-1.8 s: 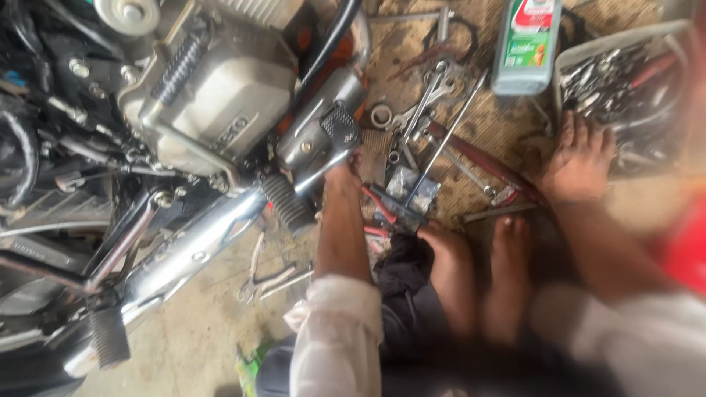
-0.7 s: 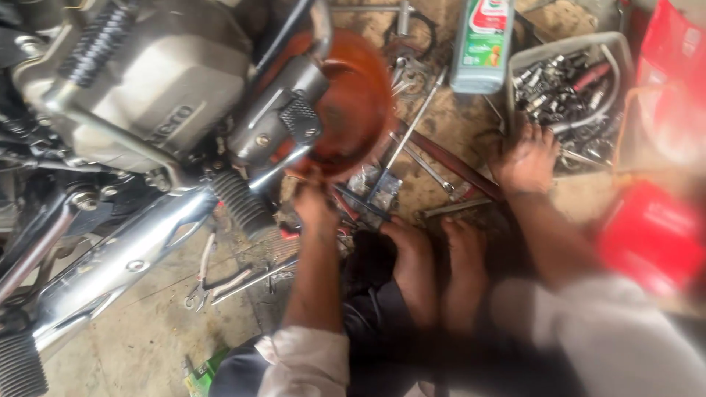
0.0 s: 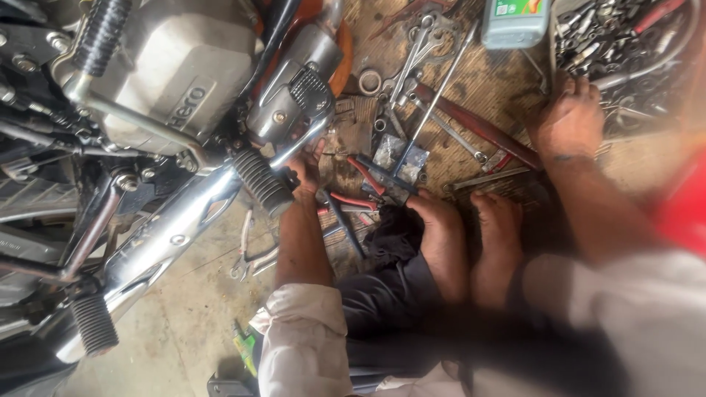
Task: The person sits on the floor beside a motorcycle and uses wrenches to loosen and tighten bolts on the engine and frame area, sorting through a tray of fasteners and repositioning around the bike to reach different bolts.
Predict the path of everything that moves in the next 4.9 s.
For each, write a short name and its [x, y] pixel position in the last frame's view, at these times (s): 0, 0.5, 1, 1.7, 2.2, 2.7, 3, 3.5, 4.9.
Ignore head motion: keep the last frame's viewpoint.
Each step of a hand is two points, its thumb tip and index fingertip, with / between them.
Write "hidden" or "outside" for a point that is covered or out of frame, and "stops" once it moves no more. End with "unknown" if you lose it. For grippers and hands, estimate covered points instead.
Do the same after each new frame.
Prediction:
orange plastic pan: [320, 55] [330, 23] stops
plastic tray of fasteners: [620, 61] [620, 61] [622, 45] [583, 88] [597, 88] [598, 78] stops
small red-handled tool: [657, 13] [657, 13] [657, 13] [657, 13] [657, 13] [589, 65] [597, 81] hidden [641, 115]
left hand: [294, 136]/[289, 129] [301, 143]/[292, 129] [347, 172]/[343, 159] [349, 179]/[332, 169] [343, 167]/[331, 166] stops
right hand: [518, 106]/[563, 77] [533, 94]/[560, 72] [545, 99]/[552, 84] [574, 127]/[565, 116] [585, 144]/[590, 114] [607, 92]/[582, 64] [596, 86]/[600, 73] [625, 127]/[633, 117] [662, 56]/[667, 48]

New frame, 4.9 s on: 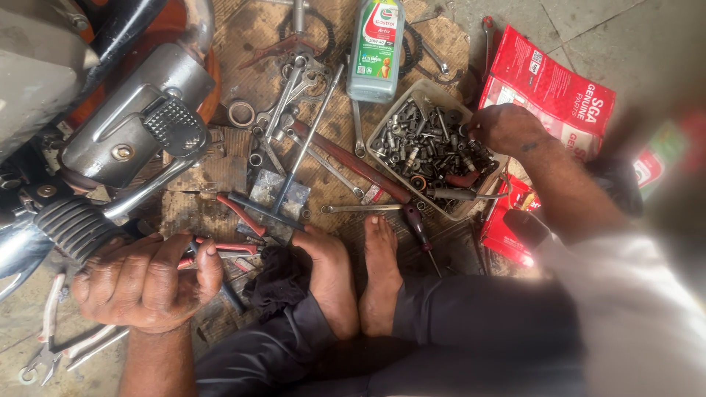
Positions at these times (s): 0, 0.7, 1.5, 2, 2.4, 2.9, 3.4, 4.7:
small metal bolt: hidden hidden hidden hidden hidden [423, 132] [426, 122] [106, 221]
left hand: [205, 239]/[185, 236] [206, 242]/[184, 239] [205, 240]/[185, 236] [208, 240]/[189, 235] [211, 236]/[190, 236] [208, 240]/[185, 241] [211, 236]/[188, 237] [148, 338]/[114, 325]
right hand: [471, 135]/[473, 130] [456, 154]/[455, 145] [464, 133]/[457, 135] [448, 126]/[443, 125] [413, 149]/[423, 139] [427, 134]/[419, 138] [434, 127]/[421, 120] [120, 234]/[108, 203]

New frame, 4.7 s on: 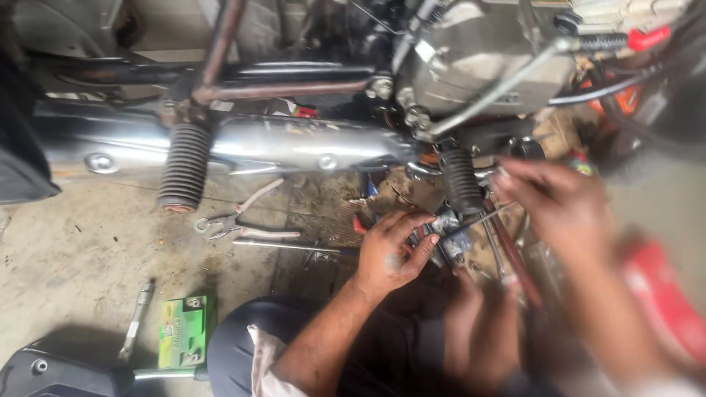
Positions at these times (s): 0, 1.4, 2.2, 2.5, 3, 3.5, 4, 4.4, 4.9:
small metal bolt: [496, 168] [406, 110] hidden hidden hidden hidden hidden hidden hidden
left hand: [438, 238]/[431, 215] [422, 242]/[415, 223] [417, 249]/[407, 234] [415, 250]/[406, 235] [417, 249]/[406, 234] [415, 248]/[406, 232] [412, 244]/[399, 232] [402, 233]/[395, 213] [408, 241]/[399, 216]
right hand: [507, 179]/[507, 162] [416, 112]/[412, 101] [426, 110]/[402, 97] [409, 113]/[405, 96] [422, 104]/[410, 94] [430, 108]/[422, 95] [432, 114]/[420, 91] [441, 281]/[432, 260] [468, 280]/[470, 259]

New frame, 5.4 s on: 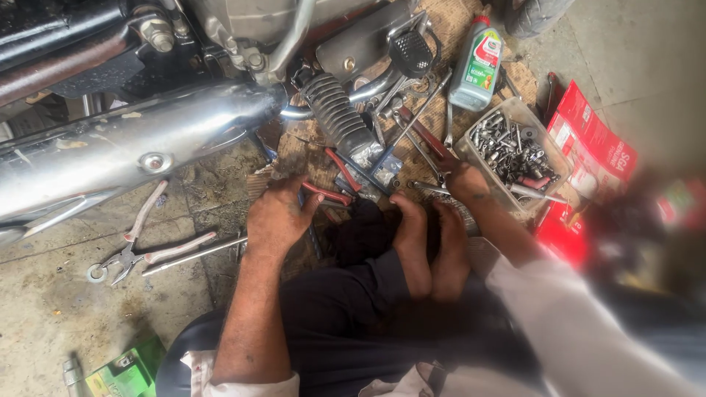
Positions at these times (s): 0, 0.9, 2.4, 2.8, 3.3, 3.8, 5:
long steel ring wrench: [425, 158] [383, 141] [224, 151] [304, 65] [278, 98] [303, 75] [298, 59]
left hand: [321, 199]/[303, 179] [227, 84]/[212, 45] [223, 78]/[221, 53] [228, 70]/[226, 51] [223, 73]/[215, 60] [232, 77]/[223, 65] [232, 68]/[223, 54]
right hand: [444, 173]/[441, 166] [426, 173]/[412, 156] [206, 253]/[223, 238] [377, 66]/[356, 89] [323, 137]/[317, 141] [372, 66]/[358, 77] [377, 48]/[350, 55]

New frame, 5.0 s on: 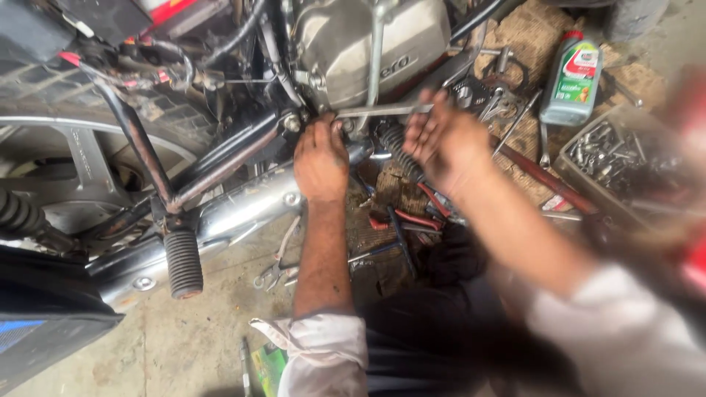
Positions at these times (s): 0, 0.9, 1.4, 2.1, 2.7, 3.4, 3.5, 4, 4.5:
long steel ring wrench: [381, 111] [383, 116] [399, 102] [380, 119] [366, 128] [342, 170] stops
left hand: [337, 124]/[331, 116] [337, 122]/[330, 114] [339, 120]/[330, 112] [332, 127]/[327, 116] stops
right hand: [443, 90]/[421, 99] [421, 111]/[410, 118] [456, 80]/[428, 92] [426, 111]/[409, 122] [391, 159]/[395, 153] [352, 225]/[359, 213] [340, 239]/[356, 231] [359, 214]/[369, 209] [347, 224]/[362, 219]

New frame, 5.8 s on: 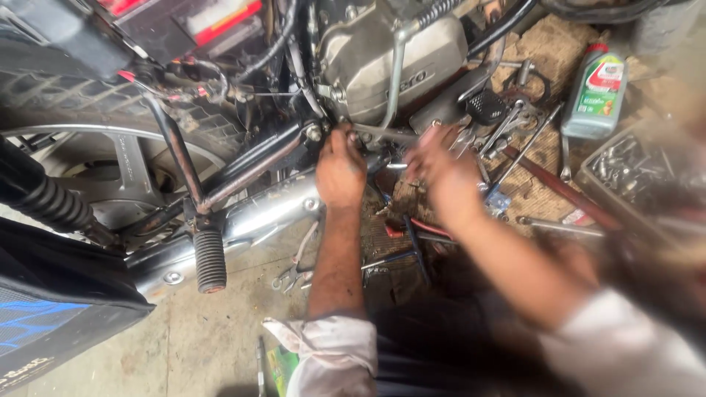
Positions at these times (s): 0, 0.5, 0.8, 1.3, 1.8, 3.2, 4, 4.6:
long steel ring wrench: [388, 135] [391, 134] [364, 174] [360, 181] [368, 171] [404, 125] [373, 171] [374, 174]
right hand: [422, 151]/[413, 165] [419, 159]/[420, 165] [387, 202]/[390, 202] [356, 226]/[363, 226] [397, 188]/[395, 189] [447, 118]/[441, 129] [367, 232]/[381, 228] [365, 232]/[379, 226]

